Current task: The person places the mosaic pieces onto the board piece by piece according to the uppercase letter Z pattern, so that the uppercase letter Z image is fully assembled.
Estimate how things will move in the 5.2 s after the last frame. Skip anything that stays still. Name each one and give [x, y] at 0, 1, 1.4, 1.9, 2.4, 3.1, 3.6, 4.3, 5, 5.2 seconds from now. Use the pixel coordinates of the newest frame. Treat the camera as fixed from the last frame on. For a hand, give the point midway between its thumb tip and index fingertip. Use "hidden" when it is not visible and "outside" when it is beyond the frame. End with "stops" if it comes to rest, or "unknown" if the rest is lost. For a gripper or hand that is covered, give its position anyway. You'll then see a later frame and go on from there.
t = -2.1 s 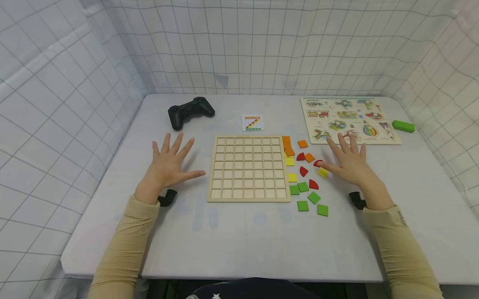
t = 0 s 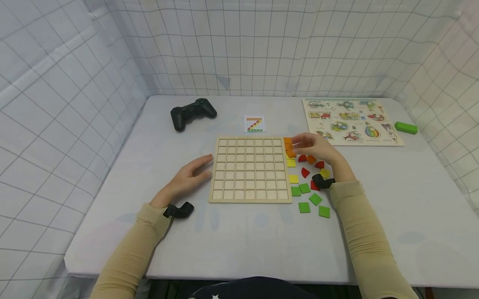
orange square mosaic tile: [290, 154] [290, 154] [290, 153] [292, 153] [288, 151] [246, 147] [232, 147] stops
right hand: [285, 146] [284, 152] [284, 152] [283, 153] [280, 150] [239, 145] [224, 144] [223, 147] [245, 132] [263, 127]

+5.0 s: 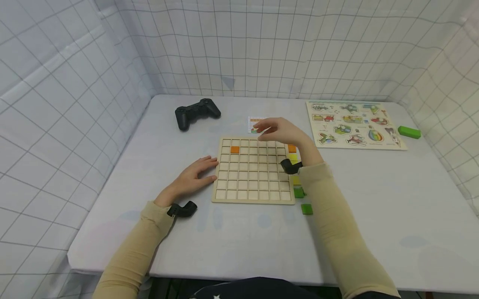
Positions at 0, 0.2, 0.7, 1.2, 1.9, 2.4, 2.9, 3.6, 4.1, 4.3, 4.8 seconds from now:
right hand: [249, 133] [267, 128] [289, 127] [296, 135] [298, 142] [298, 144] [295, 149] [294, 151] stops

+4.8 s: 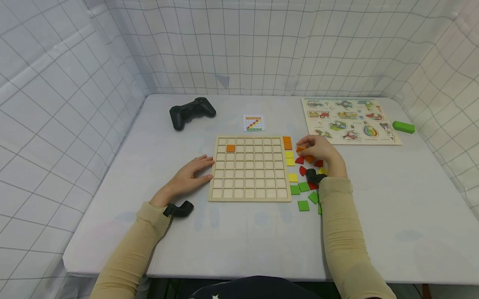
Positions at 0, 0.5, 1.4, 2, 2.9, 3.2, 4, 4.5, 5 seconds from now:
orange square mosaic tile: [300, 149] [288, 142] [240, 144] [239, 148] stops
right hand: [290, 150] [280, 142] [234, 143] [232, 145] [276, 131] [292, 132] [307, 142] [306, 148] [304, 151]

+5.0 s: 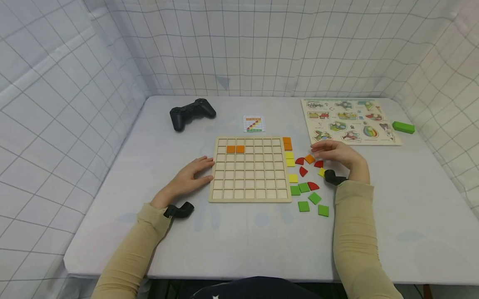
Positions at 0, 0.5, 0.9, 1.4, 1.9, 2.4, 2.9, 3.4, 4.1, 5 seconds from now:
orange square mosaic tile: [310, 159] [310, 159] [309, 159] [309, 158] [309, 159] [311, 159] [311, 156] [300, 148] [257, 144] [250, 149]
right hand: [305, 152] [304, 154] [303, 155] [302, 156] [302, 157] [302, 159] [302, 158] [291, 147] [251, 142] [249, 141]

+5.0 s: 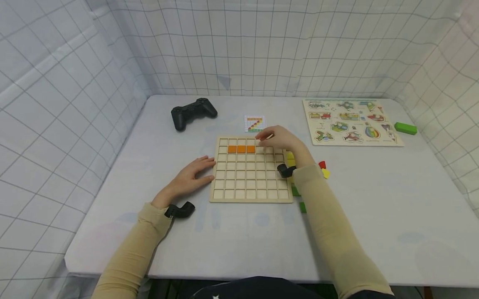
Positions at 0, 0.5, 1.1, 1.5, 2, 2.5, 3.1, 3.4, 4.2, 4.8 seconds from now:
right hand: [250, 141] [269, 130] [277, 130] [278, 135] [277, 138] [278, 138] stops

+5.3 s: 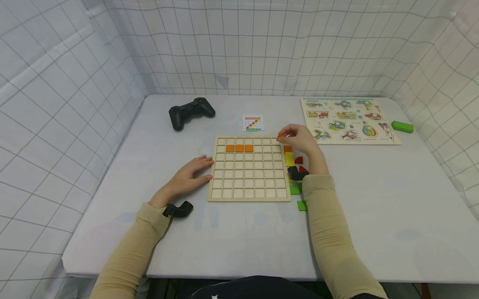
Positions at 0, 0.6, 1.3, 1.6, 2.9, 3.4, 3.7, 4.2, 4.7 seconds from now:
orange square mosaic tile: [281, 136] [260, 142] [257, 148] stops
right hand: [271, 137] [253, 140] [250, 143] [257, 138] [279, 141] [278, 143] [279, 144] stops

